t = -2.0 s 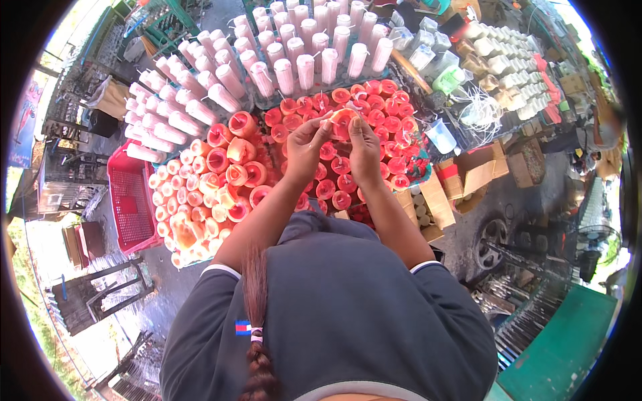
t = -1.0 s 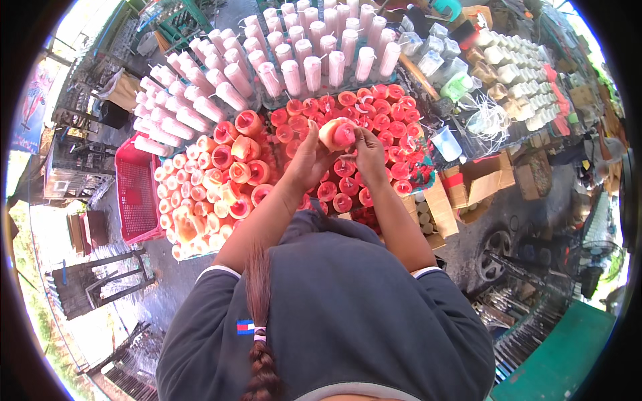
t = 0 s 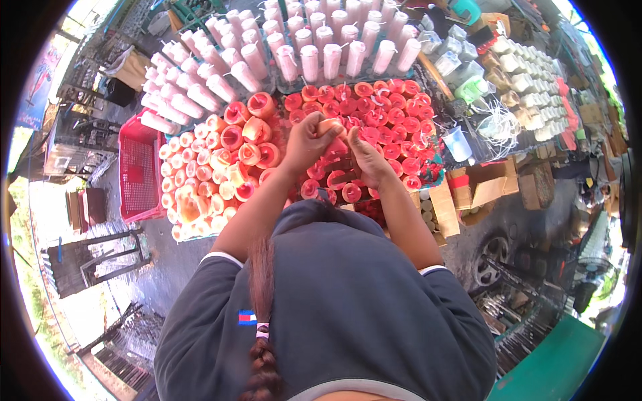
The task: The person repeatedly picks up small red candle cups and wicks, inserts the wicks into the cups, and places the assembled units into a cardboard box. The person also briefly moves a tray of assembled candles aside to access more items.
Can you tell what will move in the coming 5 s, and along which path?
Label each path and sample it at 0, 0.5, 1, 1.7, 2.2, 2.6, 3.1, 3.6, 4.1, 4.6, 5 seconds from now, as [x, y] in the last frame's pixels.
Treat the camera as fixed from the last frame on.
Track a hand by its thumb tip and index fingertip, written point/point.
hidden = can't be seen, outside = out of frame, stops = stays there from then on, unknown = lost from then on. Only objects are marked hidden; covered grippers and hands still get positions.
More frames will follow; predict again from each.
orange rubber candle mold: [331, 127] [325, 125] [251, 104] hidden hidden hidden hidden hidden hidden hidden hidden
small red candle: [337, 148] [331, 154] [330, 167] hidden hidden hidden hidden hidden hidden hidden hidden
orange rubber candle mold: [411, 183] [411, 183] [411, 183] [411, 183] [418, 182] [374, 148] [353, 133] [350, 134] [343, 121] [345, 136] [330, 136]
small red candle: hidden hidden hidden hidden hidden hidden hidden hidden [347, 132] [357, 150] [338, 152]
left hand: [337, 127]/[331, 128] [325, 112]/[319, 119] [233, 92]/[236, 102] [234, 127]/[223, 124] [250, 98]/[243, 98] [375, 155]/[360, 140] [342, 132]/[346, 125] [354, 142]/[351, 123] [330, 113]/[340, 117] [332, 122]/[345, 126] [337, 138]/[329, 132]
right hand: [347, 129]/[329, 141] [328, 156]/[325, 132] [327, 171]/[324, 155] [414, 186]/[422, 170] [412, 190]/[414, 181] [367, 159]/[380, 138] [367, 130]/[350, 127] [369, 131]/[352, 126] [357, 128]/[362, 117] [368, 128]/[356, 129] [359, 132]/[342, 150]

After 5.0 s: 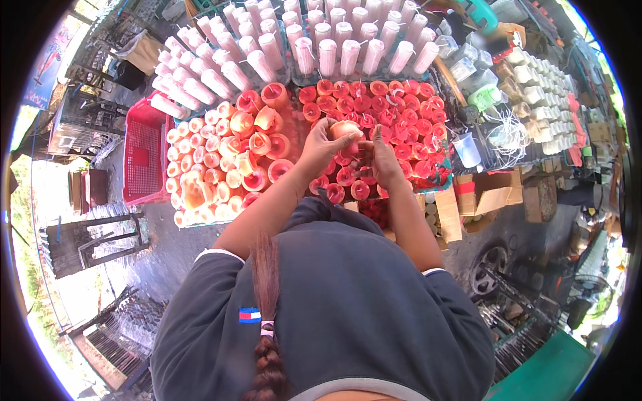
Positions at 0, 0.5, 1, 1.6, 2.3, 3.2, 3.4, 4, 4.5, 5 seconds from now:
orange rubber candle mold: [345, 130] [337, 126] [268, 97] [235, 141] hidden hidden hidden hidden hidden hidden
small red candle: [350, 147] [340, 152] [336, 163] [429, 134] hidden hidden hidden hidden hidden hidden
orange rubber candle mold: hidden hidden hidden hidden [425, 179] [356, 123] [356, 125] [352, 126] [342, 118] [342, 137]
small red candle: hidden hidden hidden hidden hidden hidden hidden hidden [341, 127] [341, 154]
left hand: [350, 134]/[343, 127] [338, 117]/[331, 118] [258, 87]/[256, 93] [246, 131]/[228, 129] [245, 116]/[243, 116] [351, 128]/[349, 116] [349, 127]/[349, 115] [344, 124]/[348, 119] [324, 103]/[335, 108] [330, 117]/[347, 127]
right hand: [373, 129]/[353, 146] [338, 154]/[330, 151] [338, 166]/[332, 160] [422, 142]/[430, 125] [416, 175]/[429, 170] [364, 130]/[360, 116] [371, 127]/[357, 116] [366, 124]/[354, 118] [354, 126]/[354, 113] [357, 132]/[350, 133]

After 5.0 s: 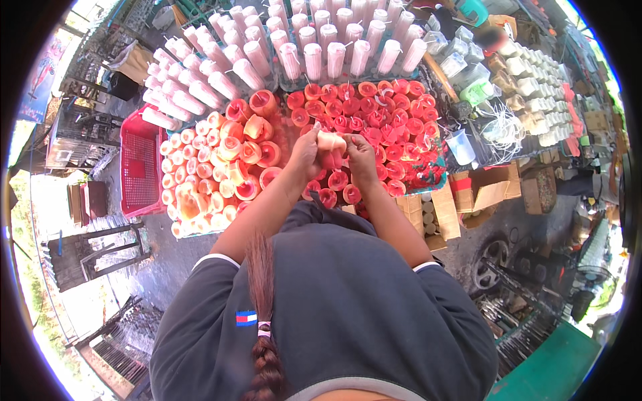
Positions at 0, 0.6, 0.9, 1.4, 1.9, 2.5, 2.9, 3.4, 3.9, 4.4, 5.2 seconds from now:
orange rubber candle mold: [331, 141] [327, 135] [319, 136] [316, 134] [230, 124] [243, 164] [245, 166] [247, 170] [251, 174] stops
small red candle: [331, 158] [329, 156] [320, 161] [324, 158] [383, 134] [429, 125] hidden hidden hidden hidden hidden
orange rubber candle mold: hidden hidden hidden hidden hidden hidden [430, 130] [434, 135] [370, 139] [355, 140] [330, 135]
left hand: [317, 122]/[335, 131] [336, 134]/[326, 131] [319, 115]/[312, 120] [311, 109]/[303, 117] [225, 101]/[224, 109] [254, 165]/[239, 154] [273, 181]/[265, 165] [269, 171]/[260, 158] [363, 145]/[354, 136] [353, 145]/[347, 128] [310, 122]/[323, 122]
right hand: [346, 135]/[340, 137] [331, 149]/[326, 158] [319, 167]/[314, 155] [325, 150]/[320, 159] [374, 135]/[380, 130] [414, 124]/[425, 109] [428, 139]/[429, 117] [428, 139]/[434, 127] [367, 151]/[379, 129] [372, 135]/[351, 129] [345, 133]/[342, 128]

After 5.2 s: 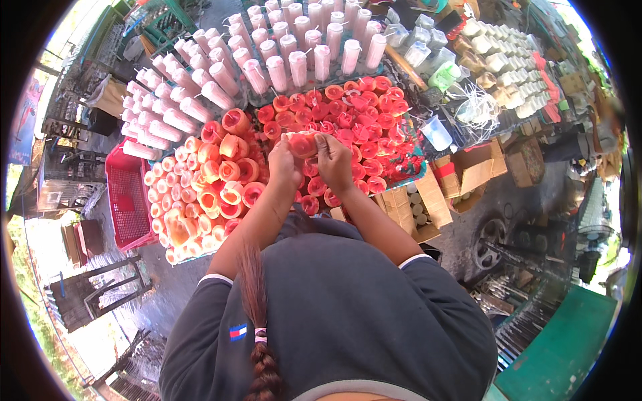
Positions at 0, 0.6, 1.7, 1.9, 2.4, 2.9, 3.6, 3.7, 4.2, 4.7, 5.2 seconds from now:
orange rubber candle mold: [302, 143] [318, 153] [300, 141] [296, 144] [210, 147] [211, 179] stops
small red candle: [302, 147] [336, 163] [311, 161] [306, 167] [353, 119] [390, 103] hidden hidden hidden hidden hidden
orange rubber candle mold: hidden hidden hidden hidden hidden hidden hidden [400, 136] [339, 132] [326, 125] [329, 122]
left hand: [281, 134]/[294, 132] [302, 136]/[318, 141] [294, 128]/[291, 132] [282, 124]/[288, 131] [219, 138]/[208, 141] [220, 175]/[207, 172] [224, 160]/[215, 156] [223, 160]/[214, 157] [336, 141]/[324, 133] [316, 117]/[318, 112] [318, 119]/[320, 115]
right hand: [316, 139]/[312, 134] [333, 136]/[318, 144] [309, 166]/[300, 167] [304, 171]/[296, 169] [345, 127]/[354, 113] [383, 114]/[389, 97] [386, 133]/[397, 129] [389, 134]/[399, 132] [353, 130]/[349, 118] [349, 111]/[324, 111] [341, 114]/[328, 107]

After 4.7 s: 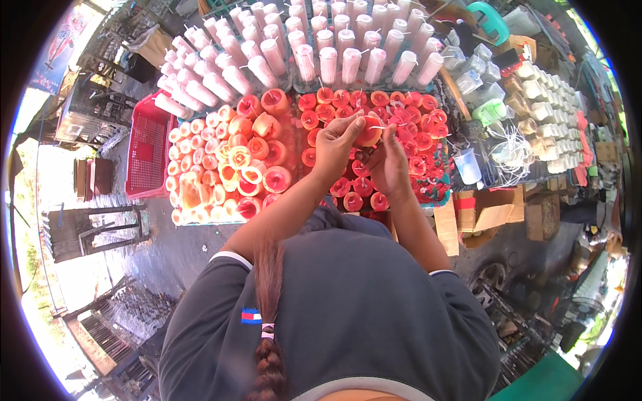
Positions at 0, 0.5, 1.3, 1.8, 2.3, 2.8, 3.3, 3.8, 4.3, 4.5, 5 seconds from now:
orange rubber candle mold: [368, 130] [371, 127] [378, 124] [389, 123] [379, 122] [362, 120] [368, 141] [359, 133] [342, 125] [332, 125] [226, 118]
small red candle: hidden hidden hidden [387, 136] [379, 133] [370, 128] [377, 158] [364, 153] [354, 149] [343, 151] [380, 119]
left hand: [361, 120]/[363, 115] [362, 122]/[364, 118] [368, 124]/[370, 110] [367, 107]/[381, 114] [374, 123]/[375, 116] [340, 102]/[357, 107] [354, 124]/[372, 129] [369, 135]/[361, 129] [335, 108]/[335, 115] [315, 103]/[316, 110] [238, 111]/[229, 120]
right hand: [395, 123]/[369, 115] [385, 123]/[374, 113] [396, 123]/[386, 111] [382, 130]/[375, 124] [393, 128]/[384, 115] [383, 118]/[374, 111] [380, 128]/[369, 125] [372, 139]/[356, 150] [354, 150]/[345, 151] [344, 154]/[335, 155] [374, 129]/[379, 113]

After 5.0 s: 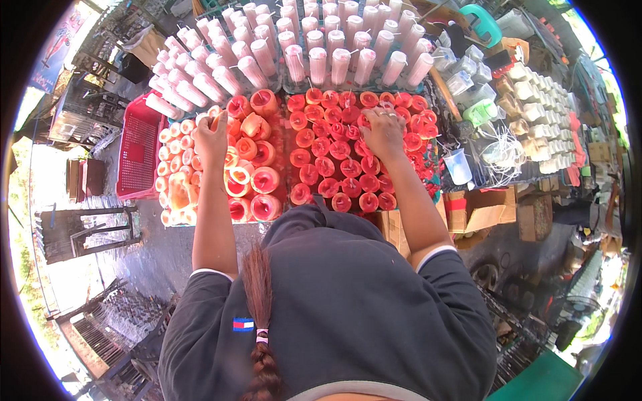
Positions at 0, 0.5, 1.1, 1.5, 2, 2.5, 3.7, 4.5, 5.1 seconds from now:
orange rubber candle mold: hidden hidden [406, 167] [374, 152] [350, 138] [350, 139] [340, 146] [322, 140] [288, 142]
small red candle: hidden hidden hidden hidden hidden [352, 149] [345, 163] [334, 160] [306, 160]
left hand: [225, 113]/[216, 122] [248, 138]/[238, 130] [270, 122]/[263, 120] [366, 155]/[358, 140] [352, 140]/[344, 126] [345, 142]/[340, 129] [325, 132]/[341, 137] [307, 122]/[315, 128] [267, 123]/[274, 128]
right hand: [361, 129]/[366, 113] [414, 165]/[423, 146] [395, 171]/[408, 161] [369, 163]/[382, 139] [368, 135]/[350, 135] [366, 134]/[349, 135] [358, 134]/[348, 135] [337, 160]/[327, 149] [307, 162]/[299, 154]

